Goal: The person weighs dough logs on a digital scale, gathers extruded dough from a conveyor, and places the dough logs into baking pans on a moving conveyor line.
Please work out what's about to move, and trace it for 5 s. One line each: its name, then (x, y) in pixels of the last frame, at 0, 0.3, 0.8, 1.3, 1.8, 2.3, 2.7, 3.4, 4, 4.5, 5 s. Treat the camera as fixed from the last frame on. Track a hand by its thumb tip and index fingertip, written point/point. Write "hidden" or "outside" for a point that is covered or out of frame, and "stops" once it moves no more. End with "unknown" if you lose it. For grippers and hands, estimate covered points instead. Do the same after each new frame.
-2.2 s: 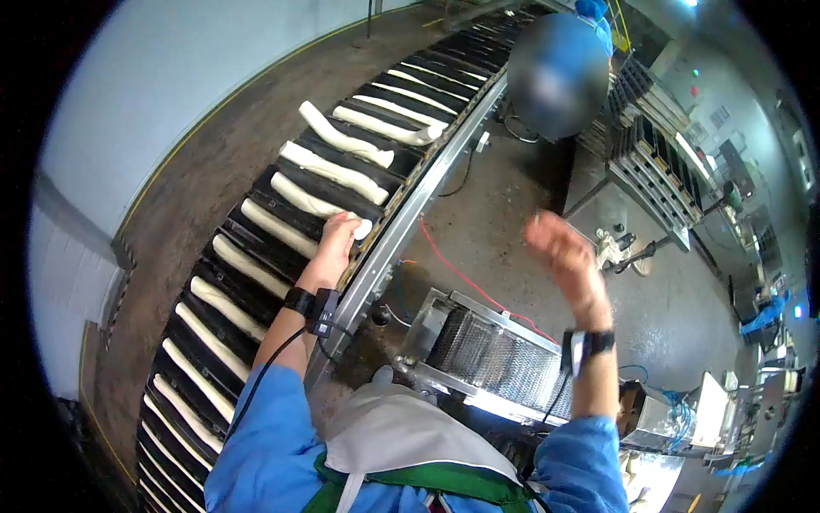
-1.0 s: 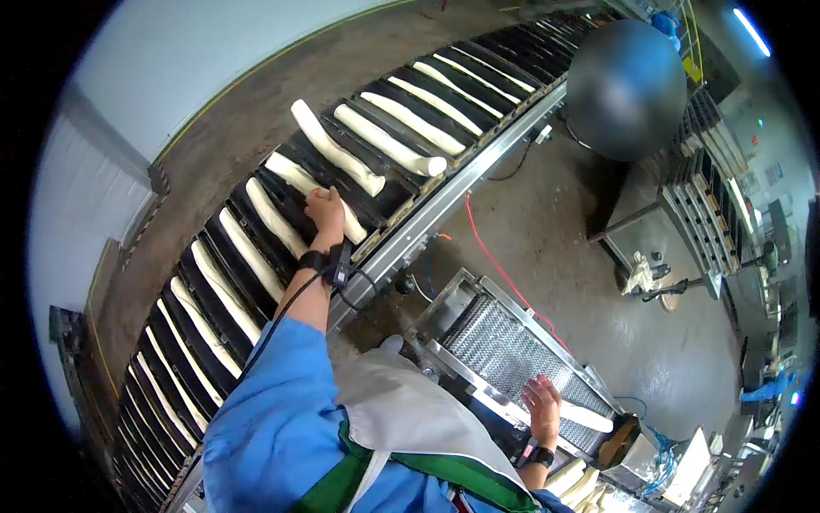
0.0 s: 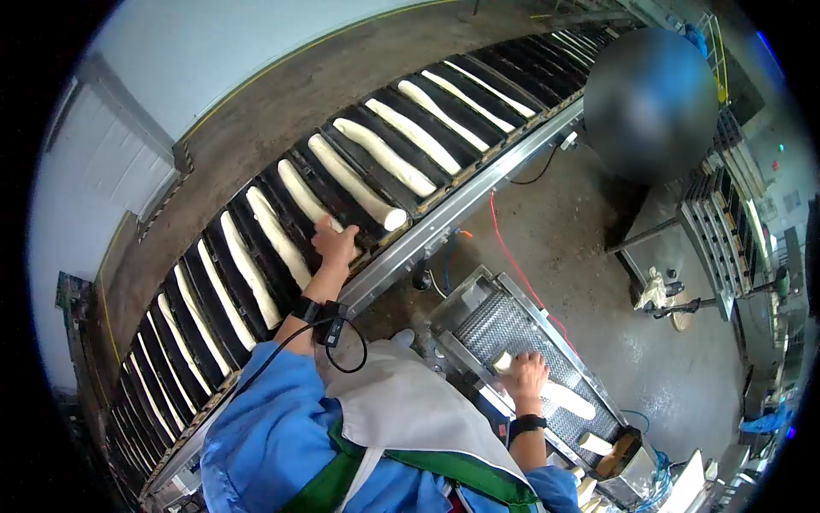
pale dough log: (354, 183) (351, 177) (343, 174) (346, 176) hidden hidden hidden hidden hidden hidden (339, 164)
pale dough log: (548, 389) (564, 366) (635, 172) hidden hidden hidden hidden hidden hidden hidden (514, 50)
pale dough log: (596, 444) (596, 444) (596, 444) (596, 444) (596, 444) (600, 423) (579, 394) (539, 347) (569, 260) (525, 50) (521, 41)
pale dough log: hidden hidden hidden hidden (557, 488) (557, 488) (557, 488) (557, 488) (552, 483) (601, 486) (667, 58)
pale dough log: hidden hidden hidden hidden (564, 494) (564, 494) (564, 494) (564, 494) (563, 490) (616, 486) (670, 75)
left hand: (355, 226)/(326, 220) (384, 196)/(352, 185) (389, 194)/(364, 190) (381, 201)/(363, 182) (512, 254)/(526, 232) (540, 383)/(569, 369) (517, 361)/(542, 350) (504, 334)/(508, 323) (569, 252)/(580, 271) (584, 57)/(575, 67) (367, 140)/(366, 135)
right hand: (510, 374)/(521, 361) (536, 345)/(551, 334) (688, 158)/(680, 160) (666, 240)/(668, 227) (536, 509)/outside (507, 509)/(542, 512) (509, 512)/outside outside/(534, 511) (506, 506)/(518, 505) (609, 492)/(614, 487) (707, 64)/(700, 43)

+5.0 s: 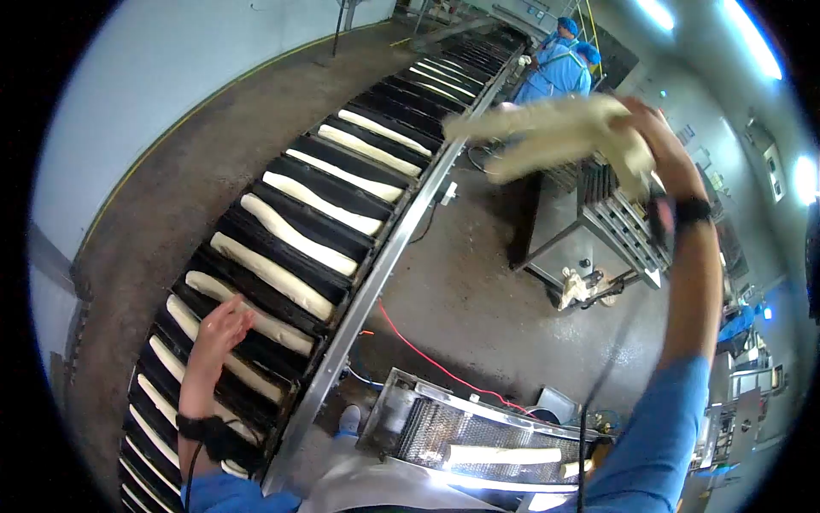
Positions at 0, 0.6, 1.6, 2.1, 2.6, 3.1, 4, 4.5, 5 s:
pale dough log: (564, 119) (433, 111) stops
pale dough log: (570, 146) (406, 105) stops
pale dough log: (505, 455) (475, 444) outside stops
pale dough log: (577, 468) (577, 468) (577, 468) (548, 469) (520, 465) outside outside stops
pale dough log: hidden hidden hidden (580, 463) (580, 463) (580, 463) (580, 463) (580, 463) (514, 446)
left hand: (239, 314)/(237, 297) (229, 361)/(226, 341) (470, 437)/(474, 422) (408, 480)/(404, 462) (358, 449)/(358, 430) (296, 363)/(283, 337) (299, 387)/(284, 360) (348, 399)/(340, 372) (469, 462)/(484, 443)
right hand: (628, 141)/(619, 113) (433, 450)/(430, 427) outside (522, 482)/(534, 468) (494, 466)/(498, 458) outside outside outside outside

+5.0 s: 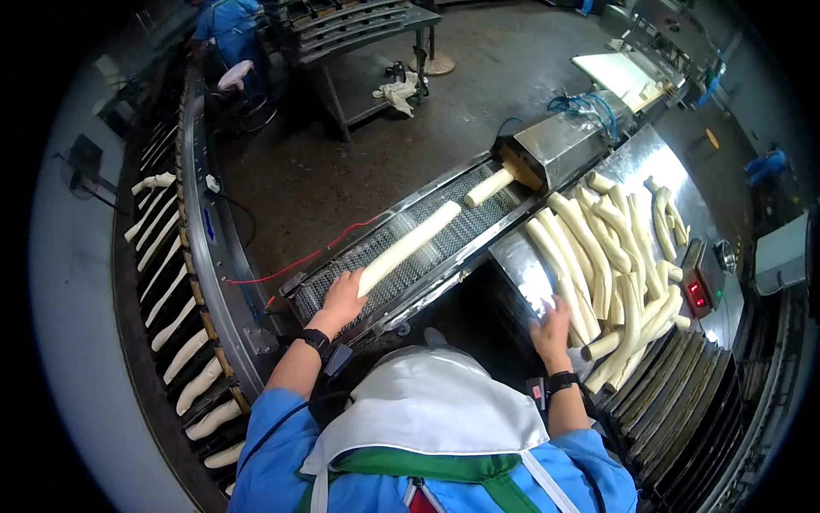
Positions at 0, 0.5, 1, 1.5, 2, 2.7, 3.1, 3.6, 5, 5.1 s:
pale dough log: (152, 182) (152, 182) (152, 182) (152, 182) (152, 182) (152, 182) (162, 181) (168, 198) (180, 194) (180, 194)
pale dough log: (146, 199) (146, 199) (146, 199) (146, 199) (146, 199) (146, 199) (146, 199) (146, 199) (169, 195) (163, 198)
pale dough log: (407, 246) (404, 265) (609, 200) hidden hidden hidden hidden hidden hidden hidden
pale dough log: (489, 187) (489, 187) (489, 187) (422, 182) (386, 173) (340, 133) (312, 136) (284, 128) (329, 91) (325, 90)
pale dough log: hidden hidden hidden hidden (533, 176) (533, 176) (533, 176) (533, 176) (313, 98) (310, 97)
left hand: (364, 297)/(359, 272) (380, 296)/(386, 287) (275, 276)/(280, 268) (243, 308)/(247, 302) (228, 331)/(231, 327) (184, 203)/(186, 202) (161, 175)/(164, 176) (167, 184)/(162, 195) (169, 192)/(169, 201) (164, 194)/(161, 208)
right hand: (535, 320)/(542, 297) (400, 258)/(391, 269) (597, 187)/(597, 183) (417, 225)/(403, 199) (350, 208)/(343, 202) (349, 117)/(350, 113) (331, 110)/(334, 106) (301, 102)/(305, 97) (303, 109)/(302, 110) (295, 114)/(293, 113)

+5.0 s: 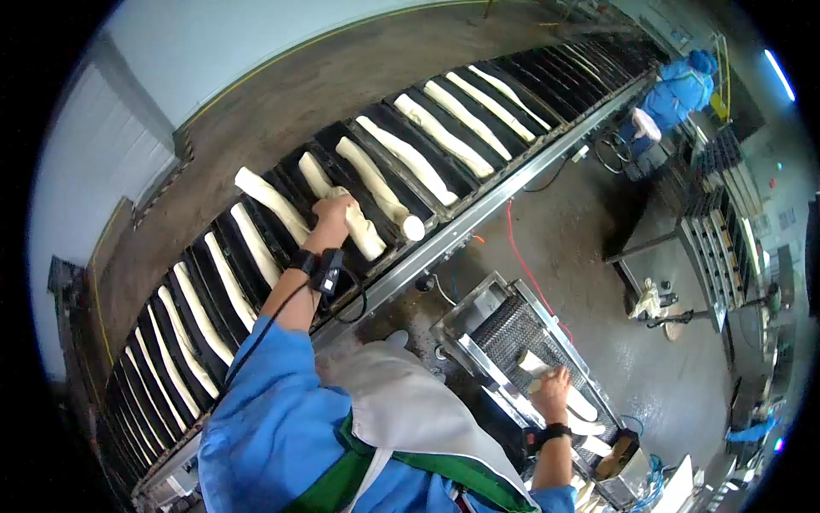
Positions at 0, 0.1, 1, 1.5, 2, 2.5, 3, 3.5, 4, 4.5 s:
pale dough log: (341, 206) (332, 197) (380, 185) (372, 185) (369, 170) hidden hidden hidden hidden hidden
pale dough log: hidden hidden hidden hidden hidden hidden (644, 407) (693, 315) (616, 67) (590, 78)
pale dough log: hidden hidden hidden hidden hidden hidden (630, 406) (682, 312) (592, 58) (561, 68)
pale dough log: (568, 416) (571, 408) (585, 313) (624, 221) (559, 78) (514, 87) (514, 87) (514, 87) (514, 87) (494, 98)
pale dough log: (562, 387) (566, 380) (580, 298) (628, 208) (570, 78) (545, 87) stops
pale dough log: (594, 445) (594, 445) (594, 445) (594, 445) (594, 445) (594, 445) (635, 261) (649, 169) (547, 73) (547, 73)
pale dough log: hidden hidden hidden hidden hidden (691, 317) (691, 317) (691, 317) (691, 317) (662, 284)
left hand: (348, 197)/(342, 197) (340, 191)/(324, 193) (395, 204)/(371, 187) (390, 203)/(379, 200) (380, 177)/(360, 157) (568, 152)/(575, 141) (624, 249)/(635, 244) (657, 161)/(654, 170) (583, 59)/(563, 57) (511, 83)/(490, 87)
right hand: (538, 386)/(542, 377) (529, 378)/(536, 367) (550, 288)/(549, 275) (639, 178)/(638, 169) (622, 108)/(619, 92) (651, 367)/(672, 367) (615, 416)/(642, 413) (710, 296)/(705, 289) (682, 69)/(675, 66) (628, 269)/(636, 251)

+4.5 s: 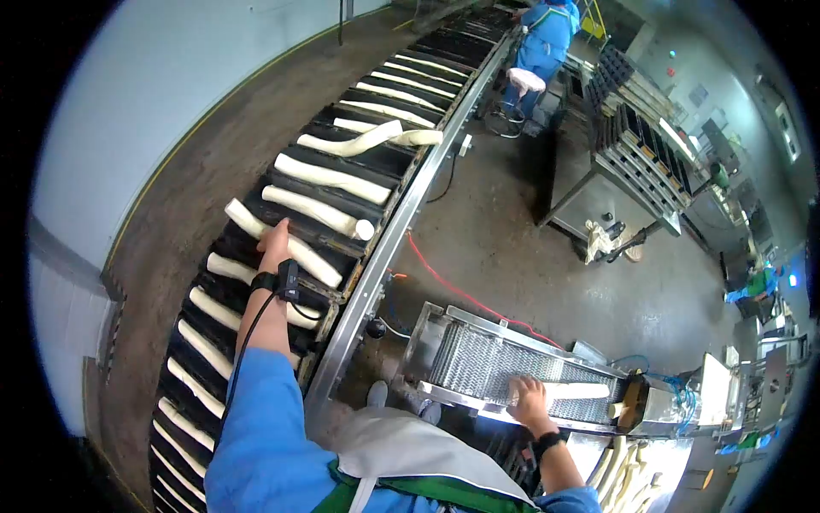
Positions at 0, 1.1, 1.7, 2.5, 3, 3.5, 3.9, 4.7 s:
pale dough log: (395, 133) (395, 133) (395, 133) (388, 131) (365, 127) hidden hidden hidden
pale dough log: (561, 391) (590, 475) stops
pale dough log: (616, 410) (616, 410) (593, 391) (569, 394) (552, 379) (551, 376) (592, 446) (615, 491)
pale dough log: hidden hidden hidden (610, 397) (610, 397) (610, 397) (610, 397) (598, 409)
left hand: (288, 221)/(272, 232) (368, 211)/(340, 200) (375, 136)/(363, 129) (396, 122)/(395, 127) (372, 116)/(376, 118) (440, 129)/(432, 125) (469, 167)/(471, 161) (546, 412)/(561, 389)
right hand: (509, 402)/(515, 374) (562, 493)/(555, 494) (547, 405)/(562, 397) (528, 396)/(536, 394) (519, 379)/(521, 377) (565, 387)/(564, 374) (608, 491)/(611, 486) (553, 506)/(579, 499)

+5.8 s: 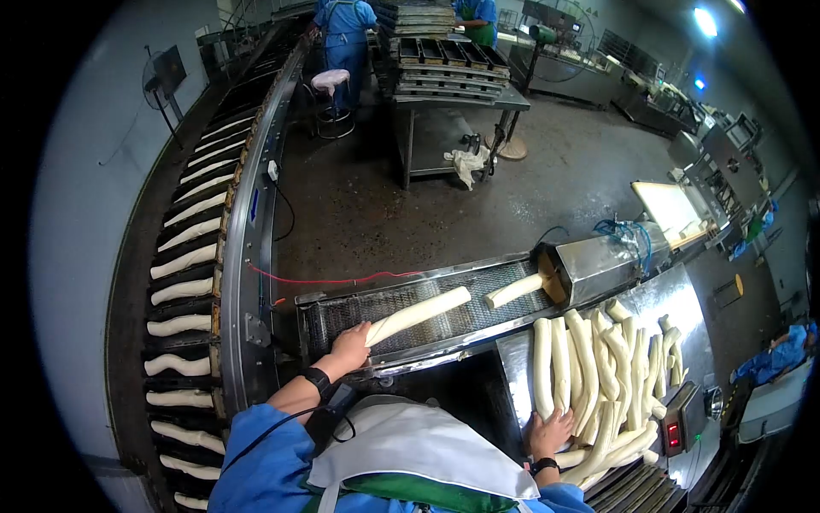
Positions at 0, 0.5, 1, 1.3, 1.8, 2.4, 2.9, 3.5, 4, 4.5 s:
pale dough log: (416, 314) (387, 322) (422, 350) (558, 403) (640, 444) (631, 448) hidden hidden hidden hidden
pale dough log: (515, 291) (515, 291) (515, 291) (515, 291) (451, 302) (426, 320) (392, 325) (357, 334) (524, 367) (644, 422)
pale dough log: hidden hidden hidden hidden (506, 289) (506, 289) (506, 289) (506, 289) (506, 289) (422, 299)
left hand: (368, 351)/(368, 323) (337, 353)/(338, 331) (400, 357)/(401, 356) (507, 421)/(526, 399) (397, 324)/(402, 298) (371, 349)/(377, 323) (345, 358)/(341, 340) (349, 361)/(350, 361) (470, 396)/(487, 373) (387, 340)/(392, 314)
right hand: (537, 417)/(560, 409) (537, 417)/(558, 407) (494, 400)/(504, 383) (571, 380)/(560, 365) (611, 451)/(625, 455) (547, 416)/(572, 399) (538, 409)/(560, 388) (528, 415)/(553, 391) (530, 364)/(525, 347) (621, 434)/(635, 433)

